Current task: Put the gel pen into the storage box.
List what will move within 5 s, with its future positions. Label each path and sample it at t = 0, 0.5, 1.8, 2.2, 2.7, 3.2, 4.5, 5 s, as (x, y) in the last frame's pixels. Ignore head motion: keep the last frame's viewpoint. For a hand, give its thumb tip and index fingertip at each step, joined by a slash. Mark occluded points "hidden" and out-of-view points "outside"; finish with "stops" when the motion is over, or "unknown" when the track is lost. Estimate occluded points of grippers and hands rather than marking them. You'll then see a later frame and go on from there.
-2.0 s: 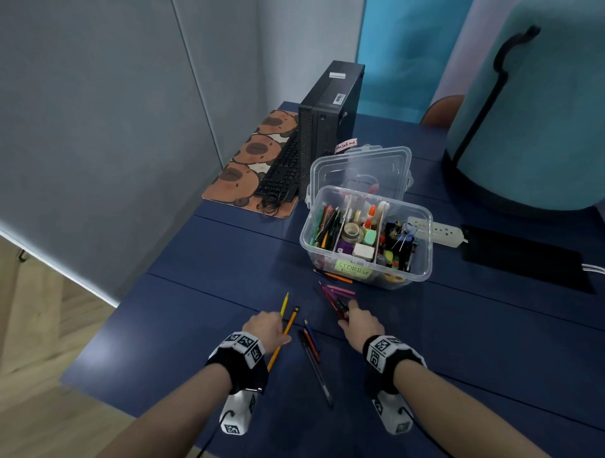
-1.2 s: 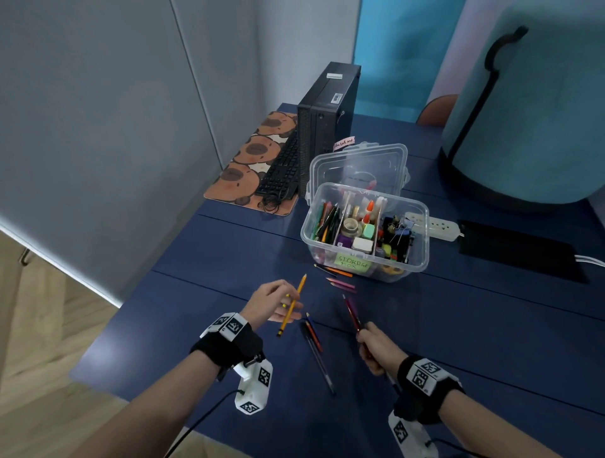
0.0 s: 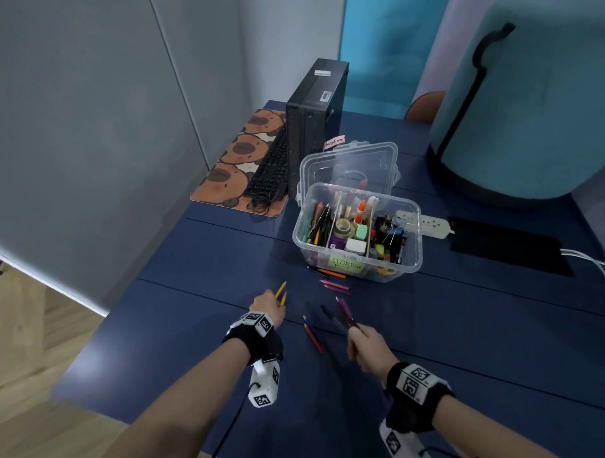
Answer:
long orange-yellow pencil: (279, 292) (272, 304) (312, 319) (310, 323) (294, 303) (308, 300) (331, 282) (295, 290)
bunch of purple and dark pens: (347, 314) (344, 292) (334, 296) (339, 297) (351, 284) (377, 310) (376, 324) (375, 308)
clear gel pen with black cap: (343, 328) (365, 339) hidden hidden (369, 347) (375, 353) (372, 346) (362, 333)
short red pencil: (313, 338) (313, 338) hidden hidden (301, 305) (315, 307) hidden hidden
short orange pencil: (332, 274) (332, 274) (332, 274) (332, 274) (332, 274) (332, 274) (334, 286) (315, 312)
pair of short pink pencils: (335, 286) (335, 286) hidden hidden hidden (366, 306) hidden hidden
left hand: (282, 305)/(273, 303) (276, 311)/(277, 312) (303, 326)/(297, 324) (297, 324)/(294, 319) (302, 294)/(301, 302) (319, 290)/(322, 299) (311, 282)/(320, 273) (298, 298)/(293, 290)
right hand: (352, 333)/(354, 348) (347, 311)/(344, 310) (345, 309)/(348, 296) (353, 313)/(357, 301) (351, 291)/(358, 297) (364, 300)/(356, 303) (370, 339)/(380, 342) (363, 326)/(372, 329)

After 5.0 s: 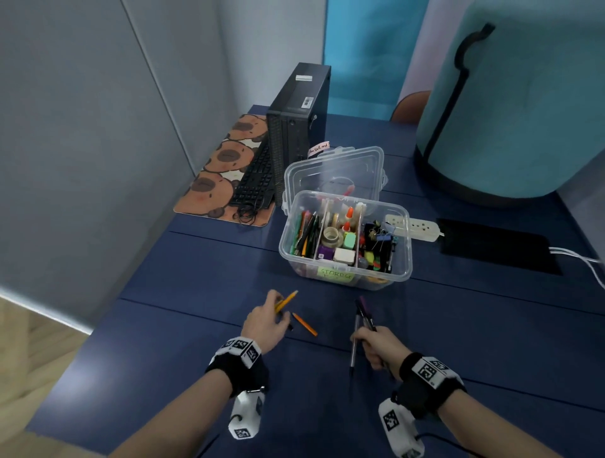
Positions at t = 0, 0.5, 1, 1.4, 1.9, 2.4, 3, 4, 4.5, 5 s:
long orange-yellow pencil: (284, 303) (283, 309) (248, 305) (253, 286) (284, 226) (298, 201) (281, 199) (313, 222) (307, 234) (307, 234)
bunch of purple and dark pens: (367, 319) (349, 326) (296, 313) (324, 311) (336, 290) (332, 241) (319, 237) (354, 244) (355, 245) (344, 229)
short orange pencil: (305, 325) (305, 325) (300, 323) (321, 330) (327, 284) (319, 229) (304, 220) (344, 234) (345, 234) (334, 223)
left hand: (288, 312)/(282, 304) (283, 314)/(276, 319) (263, 289)/(266, 303) (270, 270)/(278, 273) (300, 216)/(306, 214) (307, 186)/(309, 189) (291, 189)/(296, 197) (317, 238)/(314, 240) (310, 239)/(310, 238) (288, 222)/(289, 229)
right hand: (355, 338)/(364, 341) (345, 333)/(344, 342) (299, 327)/(310, 316) (317, 313)/(316, 329) (325, 275)/(320, 286) (318, 226)/(309, 231) (305, 219)/(292, 221) (343, 228)/(333, 229) (345, 230)/(334, 229) (334, 220)/(325, 223)

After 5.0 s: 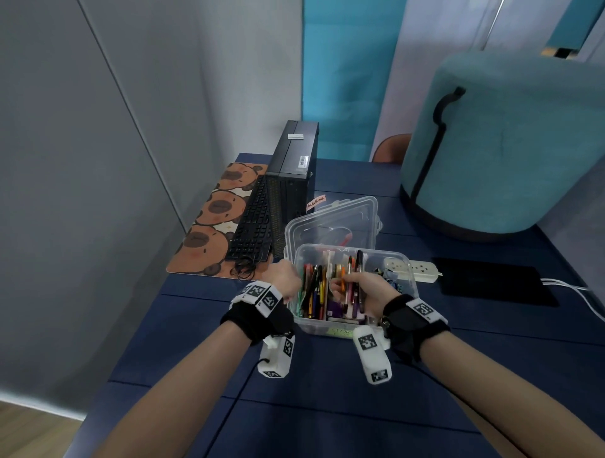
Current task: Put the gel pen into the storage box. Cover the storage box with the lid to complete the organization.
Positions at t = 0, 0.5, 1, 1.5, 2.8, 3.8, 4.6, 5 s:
bunch of purple and dark pens: (353, 286) (316, 295) (318, 288) (316, 284) (307, 281) (309, 293) (309, 293) hidden
clear lid with pink handle: (332, 231) (332, 231) (332, 231) (332, 231) (332, 231) (333, 229) (360, 266) (352, 285)
left hand: (294, 281)/(295, 287) (294, 284)/(300, 290) (312, 303)/(311, 304) (313, 302)/(309, 301) (291, 270)/(293, 280) (297, 233)/(289, 223) (304, 276)/(300, 273) (296, 311)/(294, 307)
right hand: (342, 277)/(333, 281) (309, 288)/(308, 294) (316, 290)/(315, 293) (319, 291)/(320, 291) (304, 278)/(304, 279) (411, 299)/(413, 285) (439, 275)/(415, 281) (405, 305)/(419, 297)

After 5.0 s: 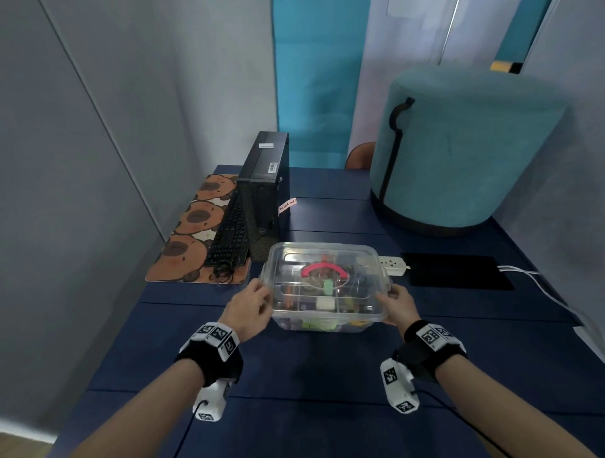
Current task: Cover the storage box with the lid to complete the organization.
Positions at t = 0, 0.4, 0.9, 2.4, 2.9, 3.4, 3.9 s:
left hand: (270, 305)/(268, 302) (277, 289)/(259, 278) (272, 286)/(269, 280) (303, 325)/(311, 267) (304, 325)/(305, 269) (304, 323)/(307, 267) (295, 323)/(309, 265)
right hand: (372, 295)/(386, 287) (367, 292)/(375, 278) (376, 291)/(377, 282) (362, 280)/(366, 273) (326, 253)/(325, 251) (318, 256)/(325, 243) (327, 278)/(329, 271)

